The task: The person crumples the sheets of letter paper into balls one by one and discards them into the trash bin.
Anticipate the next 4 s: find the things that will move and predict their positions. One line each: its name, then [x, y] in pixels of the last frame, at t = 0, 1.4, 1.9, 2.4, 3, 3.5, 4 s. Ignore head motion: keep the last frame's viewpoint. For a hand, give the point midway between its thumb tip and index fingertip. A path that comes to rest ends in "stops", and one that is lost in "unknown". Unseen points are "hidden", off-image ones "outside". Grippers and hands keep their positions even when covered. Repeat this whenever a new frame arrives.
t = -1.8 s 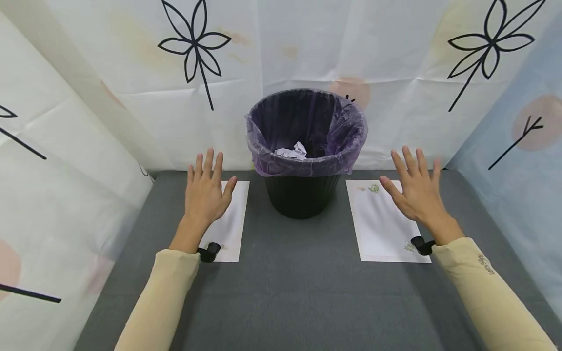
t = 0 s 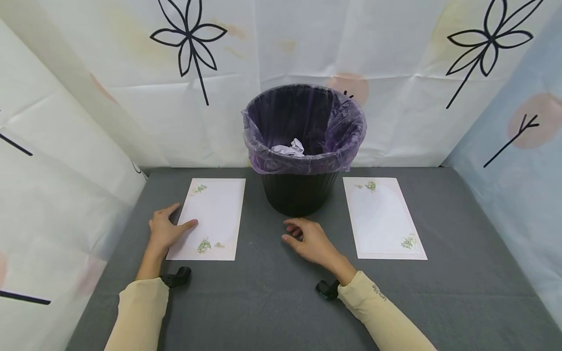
white floral letter paper: [210, 217] [216, 221] [218, 219] [228, 218] [249, 215] [275, 205] [297, 229]
left hand: [183, 214] [192, 223] [192, 221] [197, 213] [208, 216] [225, 215] [233, 214]
right hand: [282, 231] [238, 220] [239, 212] [254, 218] [291, 222] [332, 213] [346, 205]

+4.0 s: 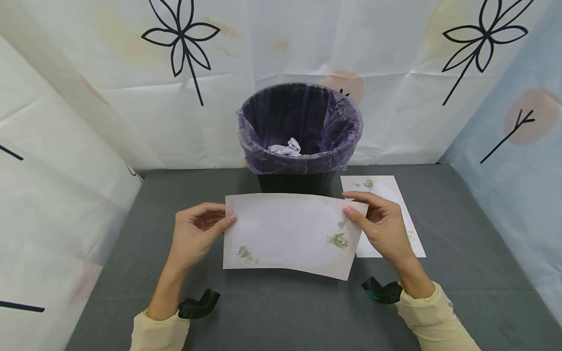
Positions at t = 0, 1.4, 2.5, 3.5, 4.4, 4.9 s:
white floral letter paper: [292, 232] [306, 204] [314, 223] [309, 228] [312, 235] [311, 234]
left hand: [230, 216] [245, 204] [275, 219] [301, 229] stops
right hand: [344, 204] [362, 213] [329, 214] [320, 215] [329, 217] [327, 216]

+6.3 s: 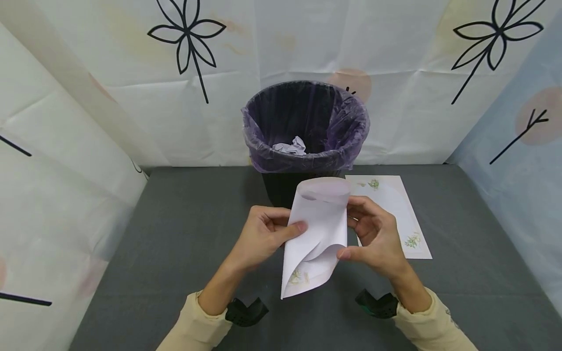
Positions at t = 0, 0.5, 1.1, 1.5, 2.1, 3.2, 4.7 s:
white floral letter paper: [317, 234] [317, 228] [323, 221] [332, 203] [328, 204] [325, 214] [322, 211]
left hand: [306, 225] [309, 227] [316, 218] [317, 223] [317, 213] [315, 215] [324, 214]
right hand: [337, 225] [328, 216] [330, 211] [337, 202] [334, 200] [339, 210] [330, 219]

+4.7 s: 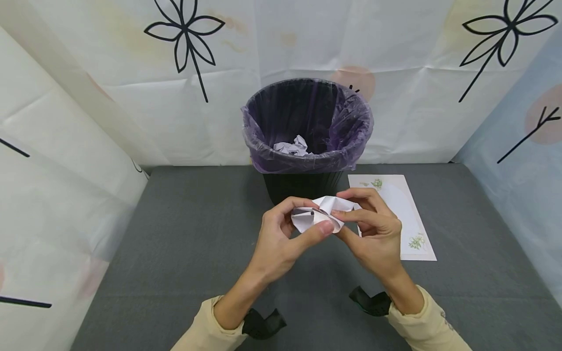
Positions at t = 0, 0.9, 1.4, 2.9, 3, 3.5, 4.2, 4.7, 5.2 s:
white floral letter paper: [323, 214] [324, 206] [320, 205] stops
left hand: [325, 218] [315, 202] [308, 200] [312, 198] [312, 198] [308, 196] [312, 197] stops
right hand: [331, 223] [342, 200] [334, 201] [321, 219] [322, 219] [322, 217] [327, 214] stops

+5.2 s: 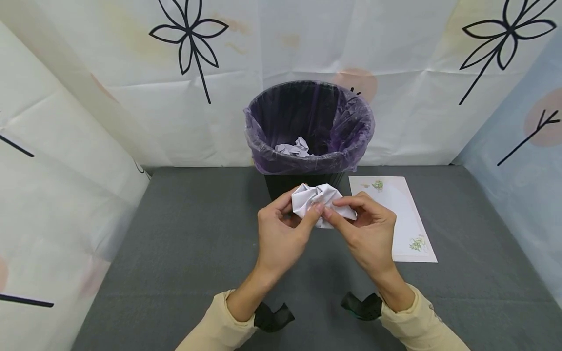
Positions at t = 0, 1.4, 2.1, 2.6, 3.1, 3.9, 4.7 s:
white floral letter paper: [320, 204] [318, 226] [328, 218] [332, 221] [326, 218] [325, 212] [322, 196]
left hand: [316, 197] [315, 217] [316, 214] [321, 219] [313, 215] [314, 207] [311, 192]
right hand: [328, 210] [327, 242] [340, 224] [339, 227] [342, 223] [335, 214] [334, 202]

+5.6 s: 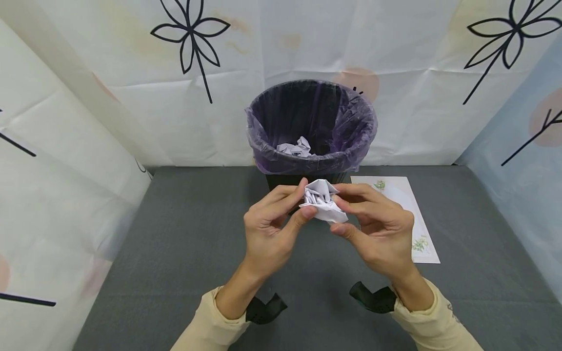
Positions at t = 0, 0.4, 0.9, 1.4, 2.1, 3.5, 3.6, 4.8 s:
white floral letter paper: [323, 201] [323, 206] [325, 206] [324, 206] [316, 200] [320, 196] [319, 193] [312, 198]
right hand: [334, 216] [333, 219] [328, 200] [326, 202] [316, 203] [322, 198] [320, 196] [316, 206]

